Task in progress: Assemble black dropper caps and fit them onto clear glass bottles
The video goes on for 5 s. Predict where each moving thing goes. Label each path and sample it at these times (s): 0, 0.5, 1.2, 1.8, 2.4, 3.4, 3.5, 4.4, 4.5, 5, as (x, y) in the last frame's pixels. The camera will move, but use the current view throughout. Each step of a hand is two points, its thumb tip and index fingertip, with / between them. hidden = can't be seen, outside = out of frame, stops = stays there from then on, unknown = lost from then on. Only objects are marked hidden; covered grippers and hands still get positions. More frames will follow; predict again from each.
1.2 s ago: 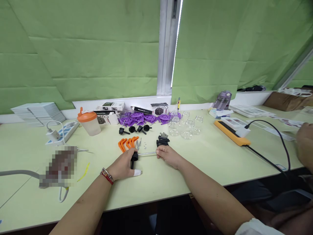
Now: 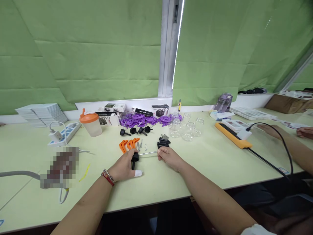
black cap with spout and metal rod: (135, 158) (108, 135) (110, 134) stops
black cap with spout and metal rod: (147, 129) (147, 129) (147, 129) (147, 129) (147, 129) hidden hidden hidden (108, 135) (107, 139)
left hand: (141, 172)/(138, 154) (119, 134)/(107, 130) (122, 136)/(110, 133) (122, 137)/(109, 130) (129, 128)/(122, 120) (150, 131)/(151, 129) (150, 131)/(151, 128) unknown
right hand: (158, 149)/(159, 157) (160, 145)/(159, 155) (159, 146)/(159, 157) (159, 146)/(159, 157) (159, 147)/(158, 157) (157, 149)/(158, 159) (157, 149)/(158, 159) (153, 157)/(154, 158) (149, 159)/(149, 157) (135, 148)/(136, 150)

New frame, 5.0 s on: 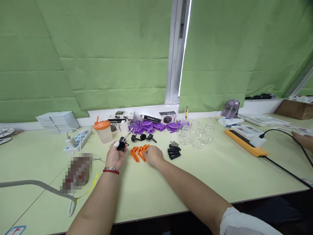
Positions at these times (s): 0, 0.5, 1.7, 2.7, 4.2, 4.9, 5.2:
black cap with spout and metal rod: (121, 146) (123, 144) (137, 148) (147, 151) (142, 148) (135, 147) (136, 148)
orange plastic lever: (144, 149) (143, 150) (169, 142) (166, 147) (143, 144) stops
left hand: (120, 142)/(119, 141) (122, 141)/(120, 141) (141, 148)/(139, 144) (151, 156)/(150, 148) (137, 143)/(141, 142) (132, 142)/(134, 141) (134, 142)/(138, 142)
right hand: (146, 154)/(147, 157) (141, 154)/(144, 154) (171, 145)/(171, 149) (170, 150)/(171, 154) (162, 156)/(161, 157) (149, 161)/(150, 162) (151, 154)/(149, 157)

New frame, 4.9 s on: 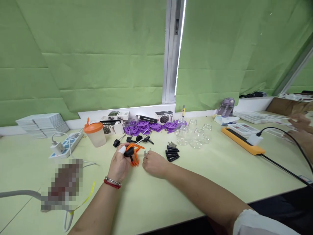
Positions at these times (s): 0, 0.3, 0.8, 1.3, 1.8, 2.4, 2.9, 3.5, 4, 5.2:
black cap with spout and metal rod: (129, 152) (131, 153) (146, 161) (149, 163) (151, 164) (150, 162) (147, 162) (150, 168) (148, 165) (143, 165)
orange plastic lever: (135, 146) (137, 147) (151, 155) (156, 158) (159, 160) (149, 158) hidden hidden (153, 157) (148, 158)
thin metal pin: hidden (144, 156) (147, 148) (149, 150) (151, 152) hidden hidden (148, 174) hidden hidden
left hand: (127, 146)/(129, 145) (129, 146)/(133, 145) (145, 153)/(150, 152) (148, 154)/(153, 154) (149, 156)/(154, 155) (148, 154)/(152, 155) (142, 149)/(151, 150) (154, 161)/(154, 162) (154, 160)/(153, 163) (148, 159)/(148, 162)
right hand: (146, 165)/(147, 166) (148, 158)/(146, 162) (147, 143)/(148, 143) (149, 144)/(150, 144) (150, 146)/(152, 146) (146, 156)/(147, 157) (148, 162)/(142, 161) (146, 169)/(145, 163) (173, 144)/(174, 143) (156, 165)/(157, 165)

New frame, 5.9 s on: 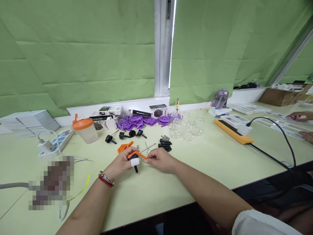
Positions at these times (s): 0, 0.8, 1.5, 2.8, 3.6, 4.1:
black cap with spout and metal rod: (134, 160) (133, 160) (135, 153) (98, 156) (103, 151) (101, 153)
orange plastic lever: (137, 153) (137, 153) (140, 146) (108, 152) (112, 151) (111, 150)
left hand: (140, 159)/(140, 153) (141, 159)/(138, 155) (140, 152)/(140, 150) (101, 148)/(99, 152) (108, 146)/(100, 149) (141, 151)/(140, 143)
right hand: (145, 161)/(149, 164) (145, 163)/(149, 165) (146, 154)/(148, 158) (153, 147)/(155, 154) (170, 144)/(169, 144) (167, 156)/(164, 154)

